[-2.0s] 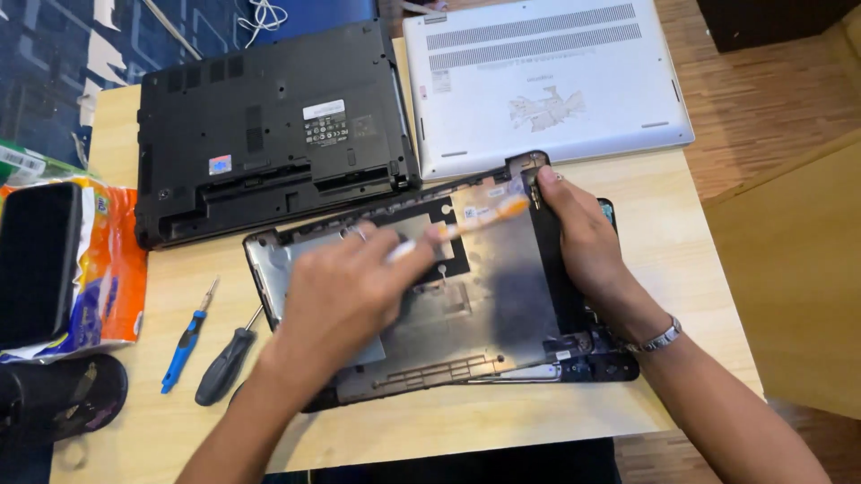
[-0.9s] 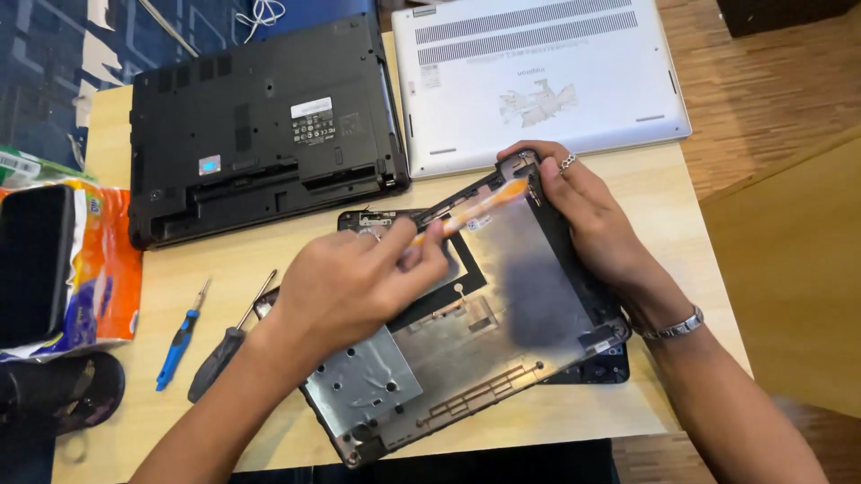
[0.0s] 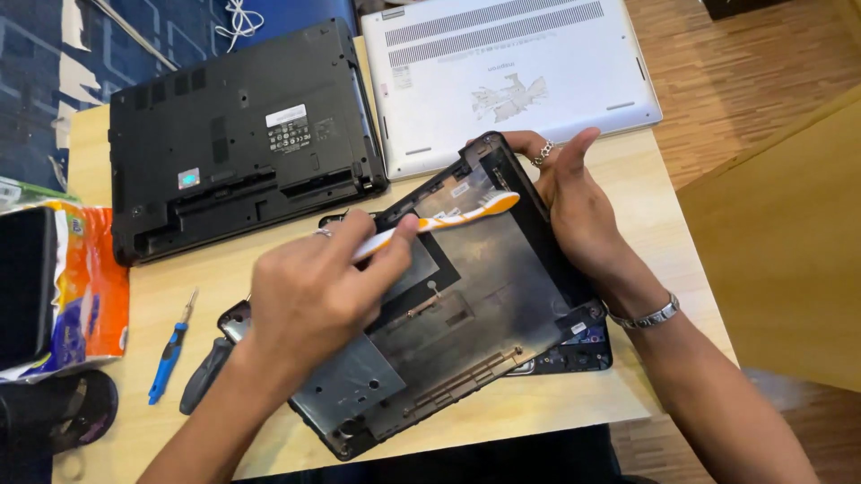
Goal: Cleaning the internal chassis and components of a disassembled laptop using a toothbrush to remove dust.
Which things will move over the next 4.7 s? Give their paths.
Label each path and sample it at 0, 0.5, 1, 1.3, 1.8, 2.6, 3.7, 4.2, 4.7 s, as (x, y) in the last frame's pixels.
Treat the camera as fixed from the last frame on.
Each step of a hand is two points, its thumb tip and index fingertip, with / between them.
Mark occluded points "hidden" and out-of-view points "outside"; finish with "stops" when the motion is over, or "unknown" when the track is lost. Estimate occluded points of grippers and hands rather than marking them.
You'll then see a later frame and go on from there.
orange and white toothbrush: (433, 225) (451, 252) (454, 269) (364, 254) (361, 259) (490, 310) (513, 326) (481, 357) (500, 454)
foil-lined laptop bottom cover: (420, 298) (425, 323) (417, 329) (466, 303) (413, 322) (410, 317) (421, 315) (417, 317) (413, 311)
left hand: (379, 229)/(412, 233) (412, 273)/(432, 261) (414, 291)/(437, 278) (325, 281)/(341, 266) (348, 289)/(332, 290) (351, 297)/(352, 286) (342, 290)/(337, 299) (347, 293)/(333, 303) (350, 296)/(336, 302)
right hand: (589, 129)/(482, 153) (548, 148)/(460, 174) (480, 177)/(457, 178) (507, 163)/(495, 161) (440, 287)/(437, 277) (536, 331)/(479, 293) (532, 346)/(518, 329) (500, 367)/(479, 348) (502, 466)/(504, 442)

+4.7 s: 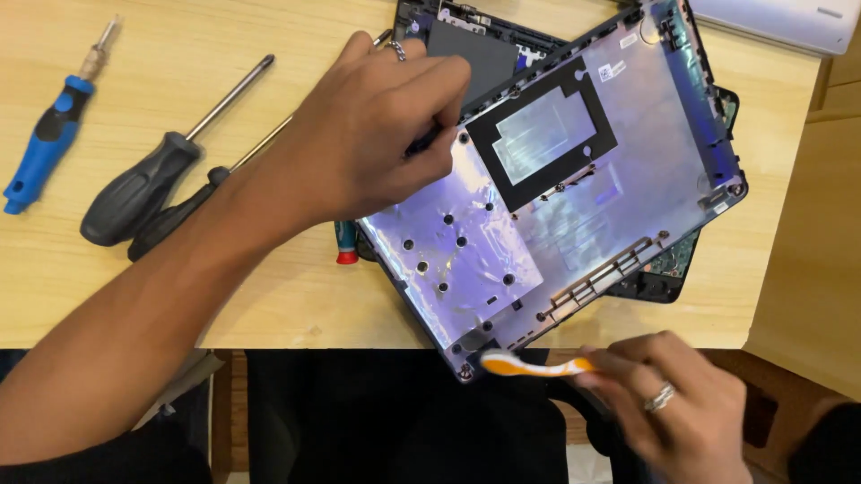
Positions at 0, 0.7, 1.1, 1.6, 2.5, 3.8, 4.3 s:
orange and white toothbrush: (579, 366) (579, 353) (701, 289) (652, 326) (713, 290) (674, 284) (791, 247)
foil-lined laptop bottom cover: (552, 181) (556, 182) (552, 186) (561, 192) (561, 180) (542, 196) (547, 198)
right hand: (577, 377)/(590, 355) (582, 365)/(594, 359) (699, 297)/(716, 304) (661, 329)/(663, 338) (718, 292)/(730, 306) (699, 296)/(690, 277) (788, 250)/(803, 256)

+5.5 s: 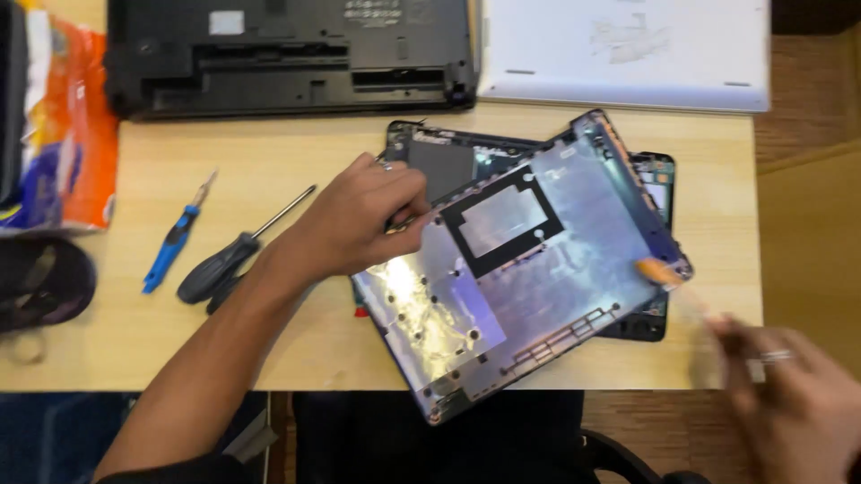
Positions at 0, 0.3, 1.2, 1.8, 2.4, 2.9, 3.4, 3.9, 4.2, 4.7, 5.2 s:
orange and white toothbrush: (708, 312) (495, 392) (436, 285) (434, 277) (440, 281) (533, 237) (474, 251) (519, 243) (533, 239) (603, 226) (579, 264)
foil-lined laptop bottom cover: (518, 266) (514, 266) (508, 274) (504, 282) (503, 283) (499, 285) (505, 297) (517, 293) (508, 298) (518, 283) (522, 278)
left hand: (426, 217)/(407, 223) (417, 220)/(408, 220) (413, 216)/(407, 223) (414, 217)/(407, 224) (419, 219)/(409, 223) (419, 221)/(408, 228) (423, 223)/(414, 225) (439, 237)/(427, 224) (433, 230)/(420, 235) (436, 228)/(420, 229) (438, 223)/(414, 225)
right hand: (708, 338)/(708, 337) (519, 401)/(500, 374) (455, 285)/(443, 281) (447, 275)/(447, 277) (454, 278)/(444, 275) (543, 250)/(552, 241) (507, 265)/(489, 252) (550, 250)/(535, 245) (550, 254)/(545, 241) (631, 253)/(619, 231) (604, 290)/(596, 263)

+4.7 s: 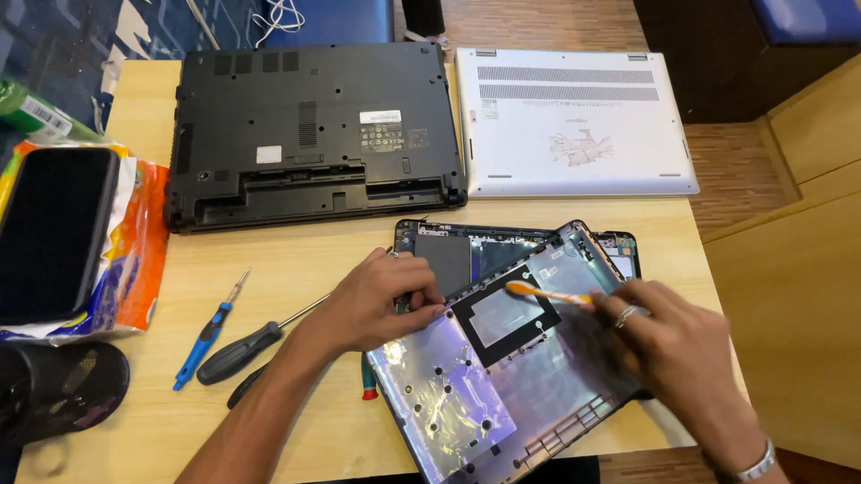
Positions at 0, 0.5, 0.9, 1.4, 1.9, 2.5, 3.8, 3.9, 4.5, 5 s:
orange and white toothbrush: (584, 300) (569, 336) (518, 346) (570, 283) (562, 286) (580, 289) (444, 338) (451, 343) (455, 332) (482, 339)
foil-lined laptop bottom cover: (518, 356) (520, 352) (522, 355) (520, 352) (512, 354) (513, 350) (506, 357) (505, 363) (505, 371) (506, 371)
left hand: (440, 312)/(427, 314) (442, 308)/(421, 311) (436, 310)/(420, 314) (435, 309)/(416, 312) (435, 309)/(415, 314) (433, 307)/(410, 311) (359, 343)/(340, 357) (355, 337)/(338, 355) (357, 337)/(337, 351) (367, 336)/(336, 351)
right hand: (611, 322)/(597, 303) (594, 358)/(582, 334) (537, 351)/(530, 339) (572, 293)/(580, 289) (561, 298)/(571, 290) (574, 312)/(594, 293) (453, 347)/(453, 335) (473, 353)/(459, 337) (482, 338)/(464, 329) (508, 350)/(490, 337)

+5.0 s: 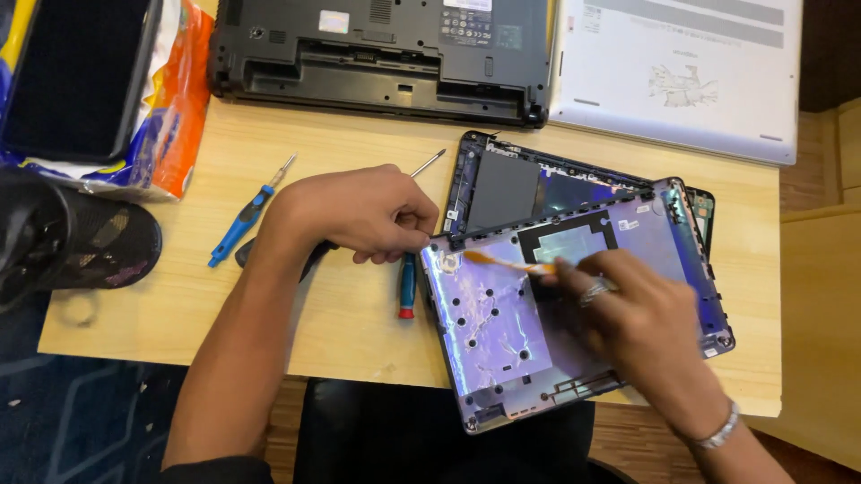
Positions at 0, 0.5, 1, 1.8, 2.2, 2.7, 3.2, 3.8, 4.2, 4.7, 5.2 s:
orange and white toothbrush: (541, 269) (571, 256) (593, 285) (623, 352) (602, 421) (609, 415) (656, 374) (645, 402) (674, 371) (704, 341) (678, 361)
foil-lined laptop bottom cover: (576, 302) (577, 286) (581, 271) (585, 264) (589, 265) (594, 262) (589, 259) (587, 259) (579, 259) (581, 261) (582, 253)
left hand: (426, 243)/(393, 252) (412, 244)/(387, 250) (443, 263)/(394, 251) (442, 266)/(394, 255) (442, 268)/(391, 254) (443, 266)/(392, 249) (444, 268)/(391, 266) (573, 303)/(590, 264) stops
right hand: (565, 285)/(553, 268) (583, 274)/(585, 257) (607, 305)/(610, 288) (624, 370)/(636, 350) (626, 447)/(618, 412) (622, 425)/(623, 421) (661, 383)/(670, 375) (652, 407)/(658, 398) (677, 394)/(682, 390) (713, 345)/(716, 345) (694, 372)/(698, 376)

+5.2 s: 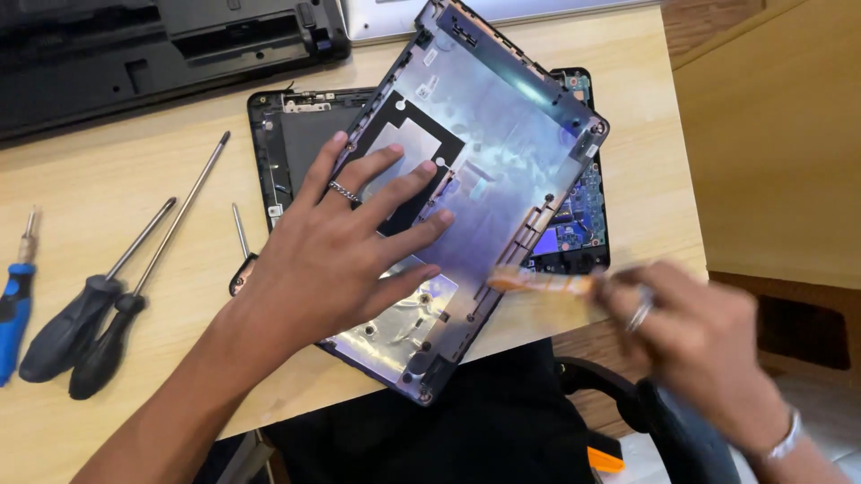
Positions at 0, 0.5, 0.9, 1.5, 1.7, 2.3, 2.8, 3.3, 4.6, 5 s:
orange and white toothbrush: (579, 285) (582, 266) (647, 162) (616, 206) (637, 130) (562, 123) (482, 101) (420, 130) (447, 142) (468, 123)
foil-lined laptop bottom cover: (430, 208) (433, 211) (428, 206) (429, 212) (425, 208) (415, 190) (420, 211) (400, 193) (400, 195) (409, 192)
left hand: (439, 271)/(446, 220) (439, 275)/(446, 225) (437, 271)/(447, 225) (438, 274)/(444, 227) (437, 272)/(444, 221) (358, 229)/(374, 182) (330, 181)/(298, 147) (313, 162)/(299, 165) (308, 163)/(292, 174) (309, 167)/(307, 161)
right hand: (596, 293)/(601, 296) (606, 278)/(596, 271) (641, 202)/(649, 201) (633, 215)/(645, 217) (644, 136)/(657, 141) (586, 119)/(584, 133) (501, 100)/(496, 91) (445, 98)/(428, 117) (475, 140)/(464, 131) (509, 100)/(470, 99)

